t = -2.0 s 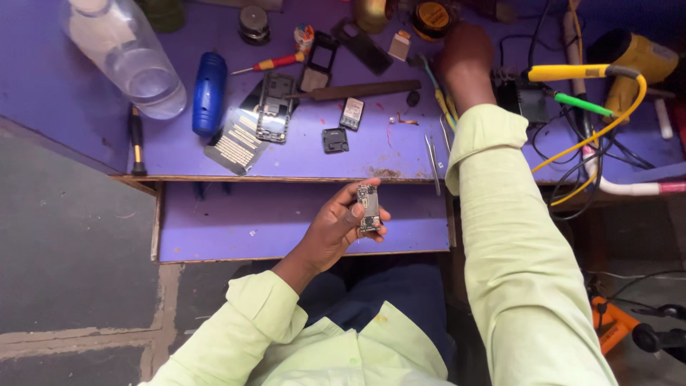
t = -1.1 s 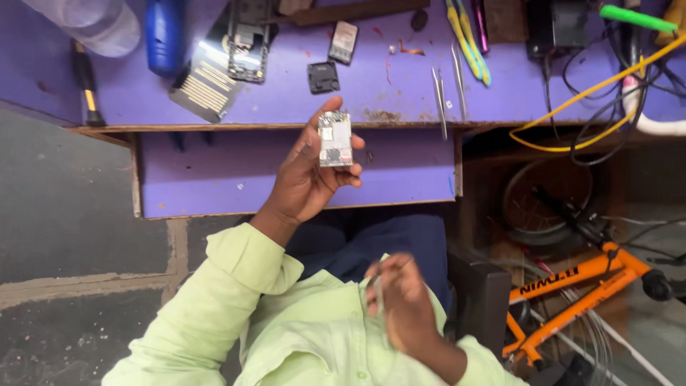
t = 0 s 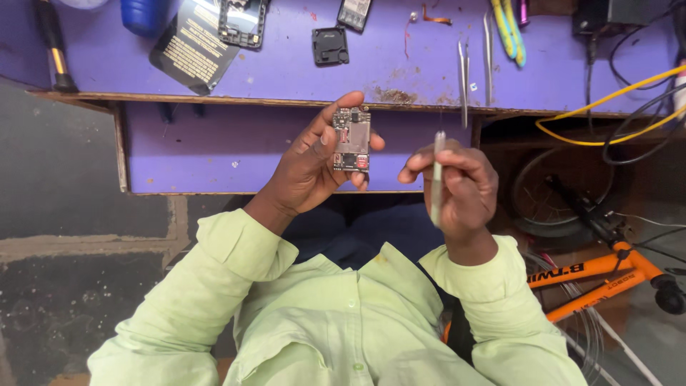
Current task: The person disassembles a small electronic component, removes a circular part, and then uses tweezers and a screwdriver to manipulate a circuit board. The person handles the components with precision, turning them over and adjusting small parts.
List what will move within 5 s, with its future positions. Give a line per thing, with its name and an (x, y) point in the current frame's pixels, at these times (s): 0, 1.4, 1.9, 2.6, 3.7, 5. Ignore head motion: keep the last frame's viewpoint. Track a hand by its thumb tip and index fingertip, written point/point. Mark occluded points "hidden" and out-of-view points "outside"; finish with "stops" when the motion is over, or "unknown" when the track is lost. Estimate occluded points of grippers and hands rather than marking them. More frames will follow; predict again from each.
small phone circuit board: (352, 139) (385, 168) (384, 168) (384, 166) (384, 163) (378, 149)
silver craft knife: (437, 180) (473, 187) (469, 186) (461, 201) (462, 203) (508, 130)
left hand: (324, 129)/(359, 96) (364, 161)/(399, 151) (363, 157)/(403, 143) (367, 150)/(390, 154) (370, 154)/(369, 157) (364, 139)/(371, 129)
right hand: (449, 174)/(442, 157) (436, 192)/(447, 173) (429, 194)/(441, 174) (418, 199)/(439, 181) (420, 194)/(444, 179) (501, 122)/(507, 104)

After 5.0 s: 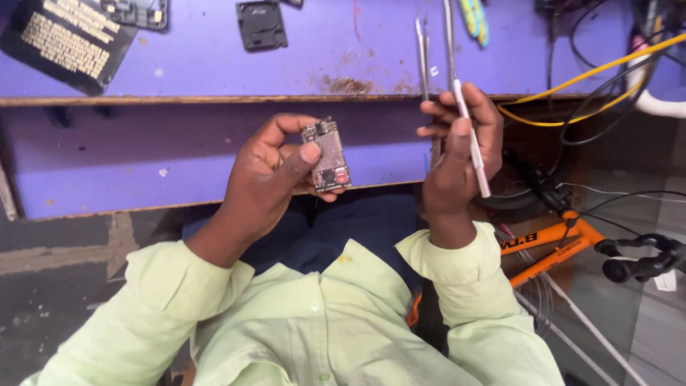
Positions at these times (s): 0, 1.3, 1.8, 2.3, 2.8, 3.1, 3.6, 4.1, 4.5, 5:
small phone circuit board: (327, 157) (319, 150) (308, 156) (308, 153) (306, 156) (313, 156) (330, 166) (331, 165) (329, 158) (337, 164)
silver craft knife: (468, 131) (431, 51) (432, 56) (434, 61) (436, 67) stops
red and yellow screwdriver: hidden hidden outside (267, 21) (427, 144) (417, 183) (407, 206) (408, 204) (408, 201) (406, 182)
metal tweezers: (426, 80) (410, 34) (409, 40) (409, 46) (408, 52) stops
left hand: (309, 148)/(318, 131) (301, 143)/(312, 122) (294, 144)/(303, 128) (302, 149)/(301, 127) (304, 166)/(300, 111) (312, 169)/(308, 117) (326, 177)/(330, 122) (329, 178)/(333, 122) (331, 173)/(327, 117) (336, 177)/(336, 124)
right hand: (460, 121)/(466, 99) (402, 79)/(446, 33) outside outside (421, 168)/(432, 132) (415, 181)/(414, 163) (389, 218)/(395, 183) (386, 211)/(389, 180) (383, 197)/(389, 176) (397, 190)/(394, 168)

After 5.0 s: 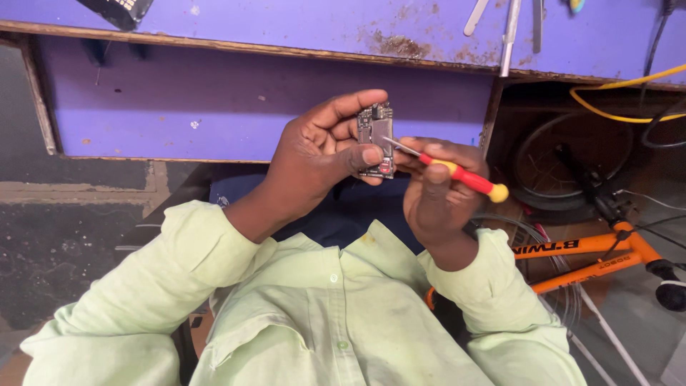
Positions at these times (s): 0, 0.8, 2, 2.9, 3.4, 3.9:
red and yellow screwdriver: (449, 169) (439, 191) (438, 178) (446, 176) (445, 168) (458, 176)
left hand: (374, 152)/(382, 96) (371, 148)/(371, 90) (368, 144)/(363, 89) (374, 149)/(372, 86) (375, 153)/(380, 94) (374, 151)/(376, 95)
right hand: (438, 176)/(438, 152) (416, 187)/(432, 162) (420, 177)/(428, 154) (434, 178)/(438, 151) (439, 175)/(435, 150) (442, 181)/(447, 153)

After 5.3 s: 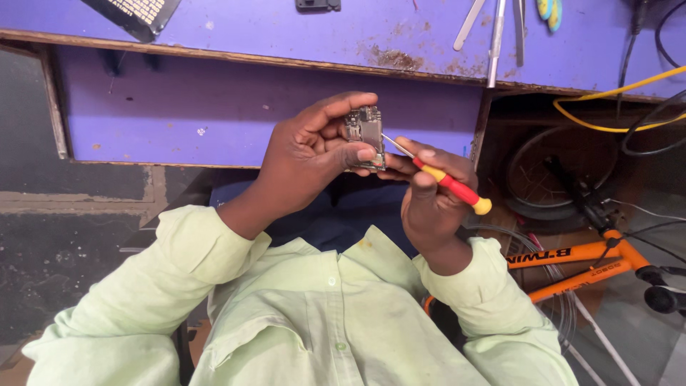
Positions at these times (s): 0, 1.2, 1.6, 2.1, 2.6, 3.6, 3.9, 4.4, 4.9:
small phone circuit board: (366, 138) (366, 147) (366, 152) (364, 142) (363, 141) (364, 152) (364, 138) (363, 146) (366, 141)
red and yellow screwdriver: (438, 175) (436, 169) (438, 158) (436, 176) (436, 177) (436, 151) (437, 161) (446, 160) (443, 166)
left hand: (367, 152)/(371, 98) (367, 160)/(372, 106) (365, 164)/(376, 109) (364, 155)/(369, 102) (364, 155)/(369, 103) (365, 162)/(379, 112) (366, 150)/(373, 100) (366, 158)/(377, 110) (368, 155)/(377, 101)
right hand: (425, 183)/(431, 153) (431, 182)/(425, 156) (438, 167)/(426, 147) (423, 186)/(425, 158) (423, 188)/(427, 160) (438, 157)/(423, 141) (430, 161)/(426, 139) (434, 172)/(429, 150) (430, 175)/(429, 149)

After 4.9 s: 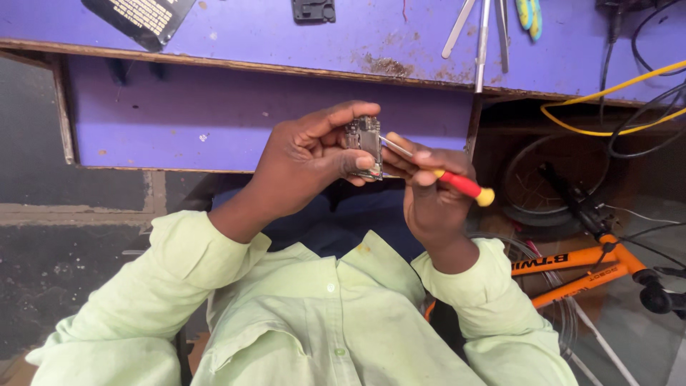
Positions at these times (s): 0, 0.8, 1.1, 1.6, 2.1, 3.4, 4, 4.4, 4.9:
small phone circuit board: (364, 147) (368, 165) (365, 165) (358, 175) (358, 181) (354, 142) (360, 136) (361, 141) (364, 155)
red and yellow screwdriver: (438, 172) (446, 160) (445, 161) (441, 186) (439, 192) (438, 173) (444, 168) (444, 157) (432, 134)
left hand: (366, 161)/(375, 109) (368, 179)/(384, 136) (364, 176)/(383, 132) (357, 184)/(377, 142) (352, 186)/(377, 147) (354, 155)/(360, 106) (358, 149)/(363, 99) (358, 152)/(367, 108) (360, 163)/(374, 125)
right hand: (426, 181)/(425, 156) (442, 173)/(429, 156) (440, 174)/(428, 155) (426, 197)/(419, 172) (424, 202)/(416, 177) (423, 181)/(419, 154) (425, 177)/(426, 148) (425, 162)/(421, 143) (426, 137)/(407, 136)

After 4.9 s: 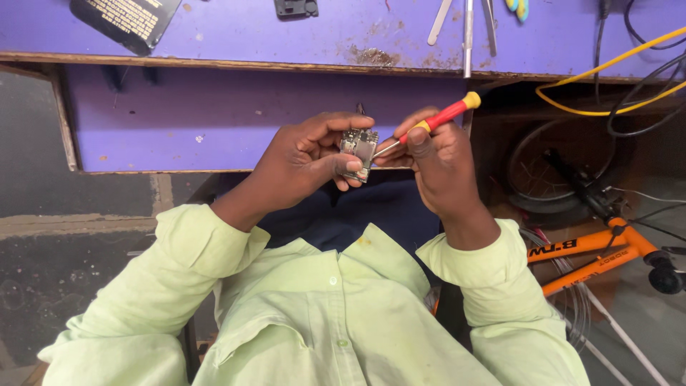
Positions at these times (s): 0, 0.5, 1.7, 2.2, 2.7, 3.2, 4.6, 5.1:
small phone circuit board: (358, 153) (355, 143) (354, 141) (353, 142) (354, 149) (358, 142) (356, 133) (359, 135)
red and yellow screwdriver: (427, 127) (430, 124) (418, 136) (426, 156) (411, 179) (422, 167) (461, 143) (427, 147)
left hand: (354, 162)/(367, 122) (352, 154)/(361, 110) (356, 162)/(360, 100) (355, 166)/(363, 103) (353, 177)/(372, 118) (360, 171)/(369, 103) (354, 153)/(364, 112) (356, 158)/(363, 114)
right hand: (420, 130)/(402, 131) (427, 128)/(406, 128) (422, 144)/(402, 132) (416, 168)/(407, 144) (388, 191)/(389, 165) (411, 181)/(406, 153) (468, 149)/(449, 132) (413, 160)/(425, 129)

